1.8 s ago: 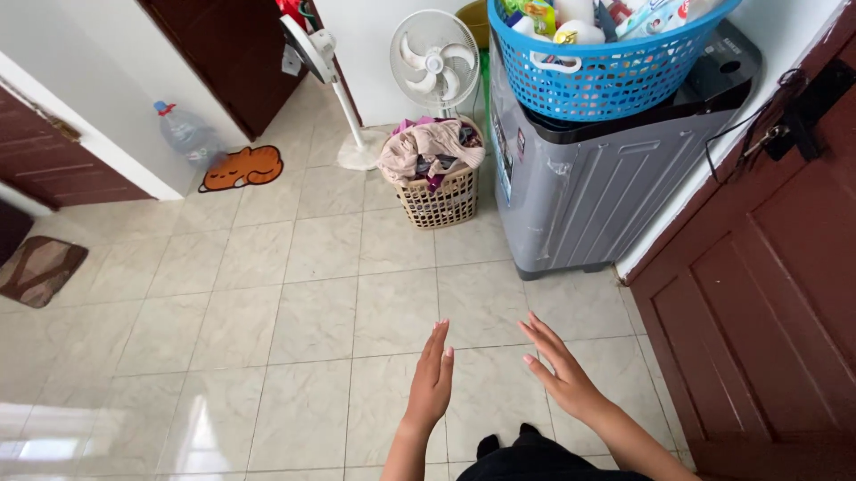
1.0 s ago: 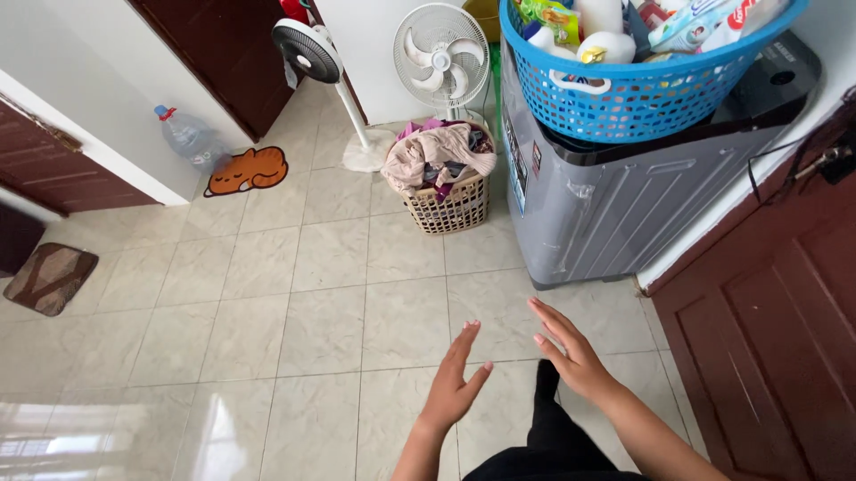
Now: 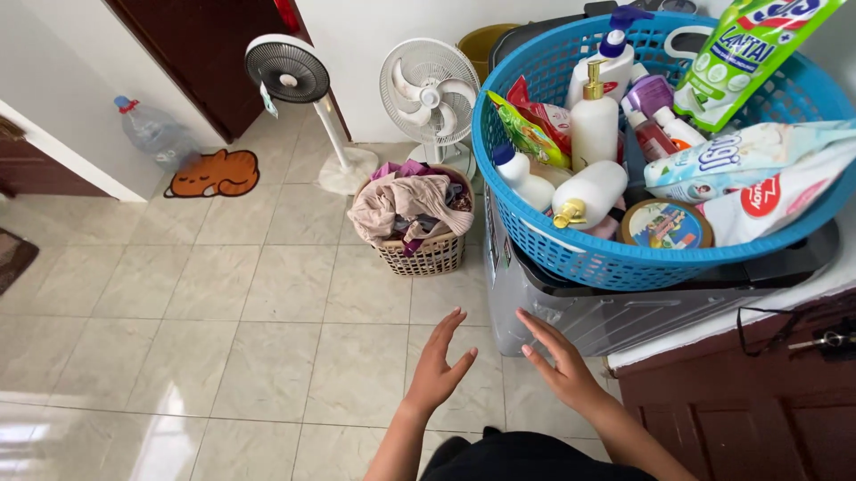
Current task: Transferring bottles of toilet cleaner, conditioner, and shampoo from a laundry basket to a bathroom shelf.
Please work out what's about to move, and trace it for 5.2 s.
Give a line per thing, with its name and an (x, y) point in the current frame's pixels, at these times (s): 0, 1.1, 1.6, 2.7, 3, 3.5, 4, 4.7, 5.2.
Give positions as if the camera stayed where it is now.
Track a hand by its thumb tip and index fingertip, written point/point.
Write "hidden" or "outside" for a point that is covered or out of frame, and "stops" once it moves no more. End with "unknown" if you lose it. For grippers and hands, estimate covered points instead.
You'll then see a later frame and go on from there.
white shampoo bottle with gold pump: (590, 192) (590, 192) (590, 192) (590, 192) (590, 192) (590, 192) (592, 167) (575, 136) (586, 133)
left hand: (474, 354)/(467, 316) (390, 180)/(403, 159) (430, 200)/(449, 183) (416, 201)/(446, 181) (417, 187)/(446, 170) (415, 119)/(437, 88) (456, 140)/(515, 85) (476, 77)/(516, 54) (484, 52)/(532, 39)
right hand: (526, 350)/(518, 315) (438, 205)/(445, 182) (452, 226)/(468, 208) (433, 224)/(460, 216) (459, 246)/(487, 240) (555, 189)/(569, 191) (551, 36)/(566, 38) (487, 84)/(534, 57) (462, 86)/(509, 56)

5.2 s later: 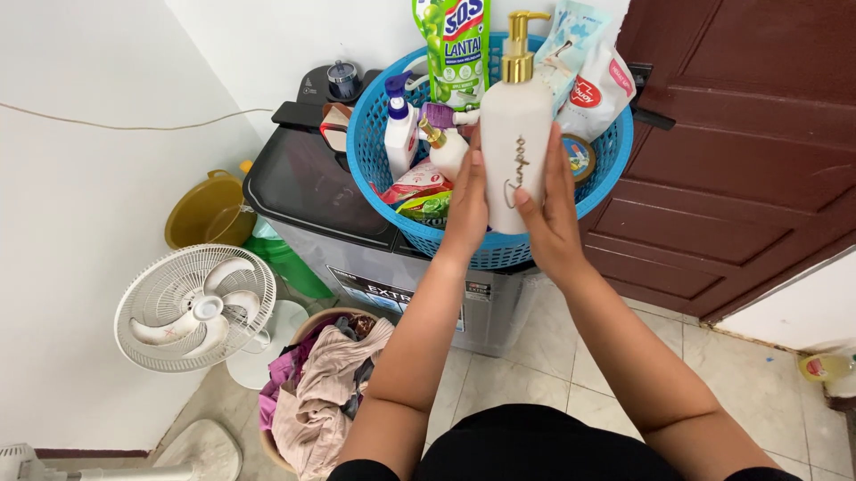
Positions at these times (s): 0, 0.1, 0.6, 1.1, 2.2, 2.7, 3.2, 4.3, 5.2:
white shampoo bottle with gold pump: (516, 147) (528, 137) (541, 139) (539, 133) (537, 151) (499, 152) (642, 160) outside outside
left hand: (478, 154)/(483, 117) (493, 156)/(493, 114) (507, 161)/(505, 116) (515, 167)/(513, 120) (518, 183)/(518, 139) (485, 183)/(479, 137) (628, 183)/(638, 137) outside outside
right hand: (519, 184)/(552, 124) (540, 172)/(563, 118) (563, 175)/(590, 123) (547, 195)/(585, 137) (547, 204)/(583, 147) (515, 202)/(544, 143) (652, 213)/(707, 162) outside outside

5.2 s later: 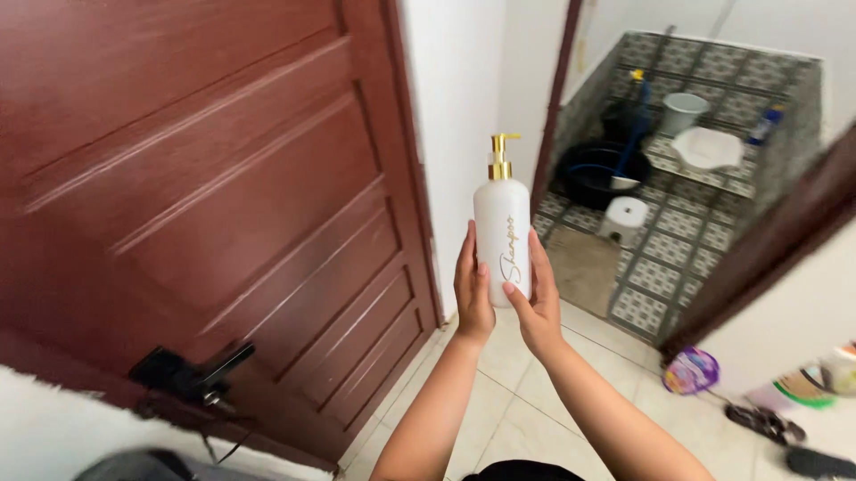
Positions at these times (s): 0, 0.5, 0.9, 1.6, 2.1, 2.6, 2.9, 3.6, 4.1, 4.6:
white shampoo bottle with gold pump: (503, 235) (667, 367) (717, 408) (681, 314) (652, 203) (643, 174) (668, 145) (714, 93) (703, 65) (682, 48)
left hand: (484, 265)/(472, 227) (641, 386)/(640, 346) (688, 428)/(693, 389) (655, 324)/(659, 296) (635, 216)/(638, 192) (628, 185)/(630, 166) (653, 155)/(655, 136) (708, 100)/(704, 83) (694, 73)/(692, 58) (674, 54)/(674, 40)
right hand: (505, 284)/(533, 234) (660, 417)/(706, 375) (703, 458)/(749, 422) (696, 353)/(707, 320) (653, 234)/(674, 211) (645, 200)/(663, 181) (666, 169)/(684, 152) (717, 114)/(730, 100) (707, 81)/(718, 70) (686, 63)/(697, 54)

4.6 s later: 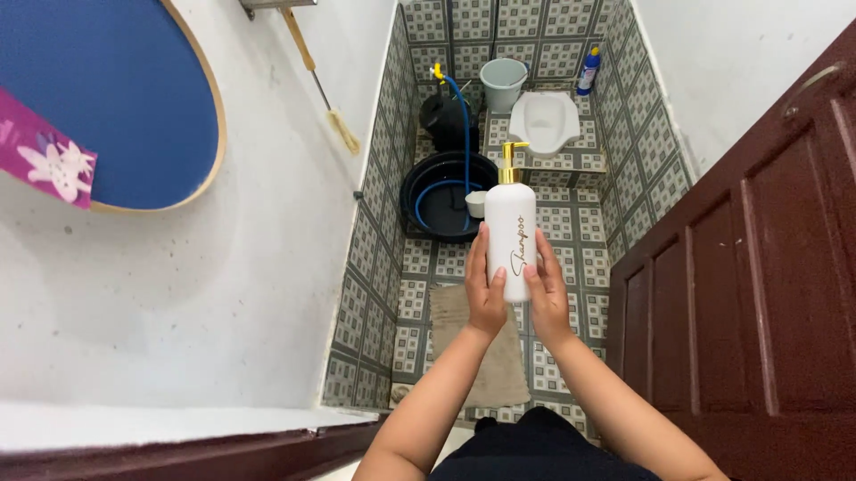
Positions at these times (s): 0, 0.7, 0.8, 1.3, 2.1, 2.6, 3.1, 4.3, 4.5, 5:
white shampoo bottle with gold pump: (511, 235) (489, 189) (489, 182) (499, 145) (482, 101) (466, 103) (453, 103) (433, 54) (431, 36) outside
left hand: (502, 266)/(488, 227) (482, 214)/(470, 185) (482, 204)/(472, 177) (492, 161)/(485, 140) (477, 116)/(470, 100) (461, 117)/(452, 101) (449, 118)/(441, 101) (433, 68)/(422, 55) (433, 50)/(419, 38) (431, 11)/(414, 2)
right hand: (530, 266)/(541, 230) (503, 216)/(512, 187) (502, 206)/(511, 180) (508, 162)/(514, 142) (491, 118)/(496, 99) (476, 118)/(481, 101) (462, 119)/(469, 101) (445, 66)/(445, 49) (445, 47)/(442, 31) (441, 5)/outside

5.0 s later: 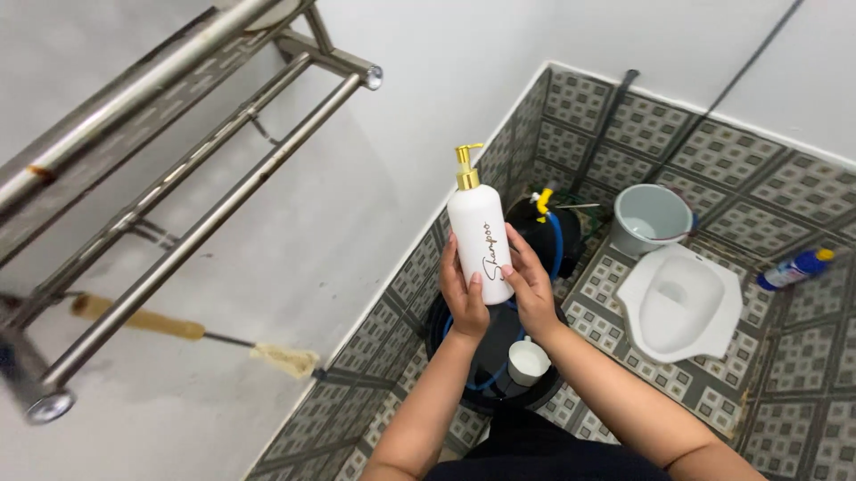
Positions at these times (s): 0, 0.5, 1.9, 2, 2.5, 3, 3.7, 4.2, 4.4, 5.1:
white shampoo bottle with gold pump: (479, 238) (437, 229) (283, 448) (273, 469) outside outside hidden hidden hidden hidden
left hand: (479, 271)/(455, 238) (437, 269)/(407, 234) outside outside outside outside unknown
right hand: (505, 267)/(509, 226) (468, 262)/(467, 217) (341, 446)/(311, 393) (336, 465)/(301, 412) outside/(290, 449) outside unknown

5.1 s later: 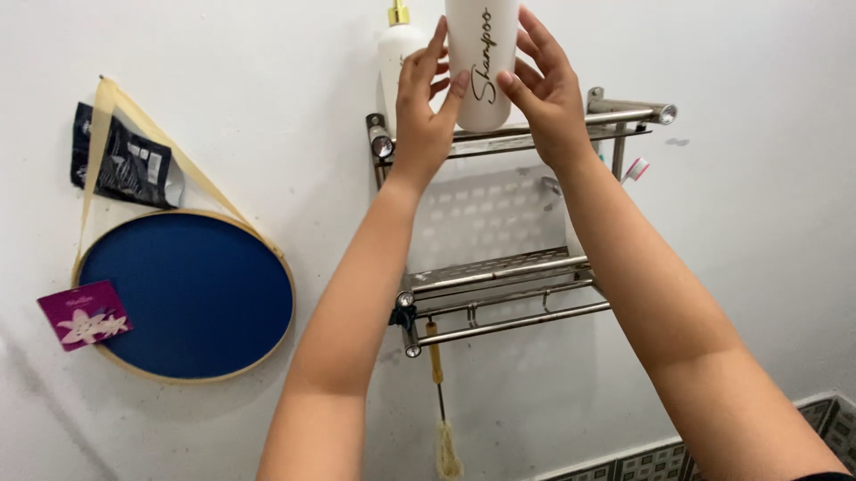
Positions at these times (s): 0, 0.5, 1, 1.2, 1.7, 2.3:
white shampoo bottle with gold pump: (481, 47) (474, 37) (461, 68) (451, 76) (445, 83) (435, 83)
left hand: (470, 74)/(447, 22) (456, 51)/(444, 11) (457, 62)/(441, 54) (445, 60)/(435, 47) (378, 51)/(387, 47) (366, 131)/(361, 99)
right hand: (497, 79)/(523, 13) (491, 57)/(505, 4) (470, 72)/(477, 58) (464, 91)/(464, 70) (464, 104)/(466, 71) (496, 116)/(493, 79)

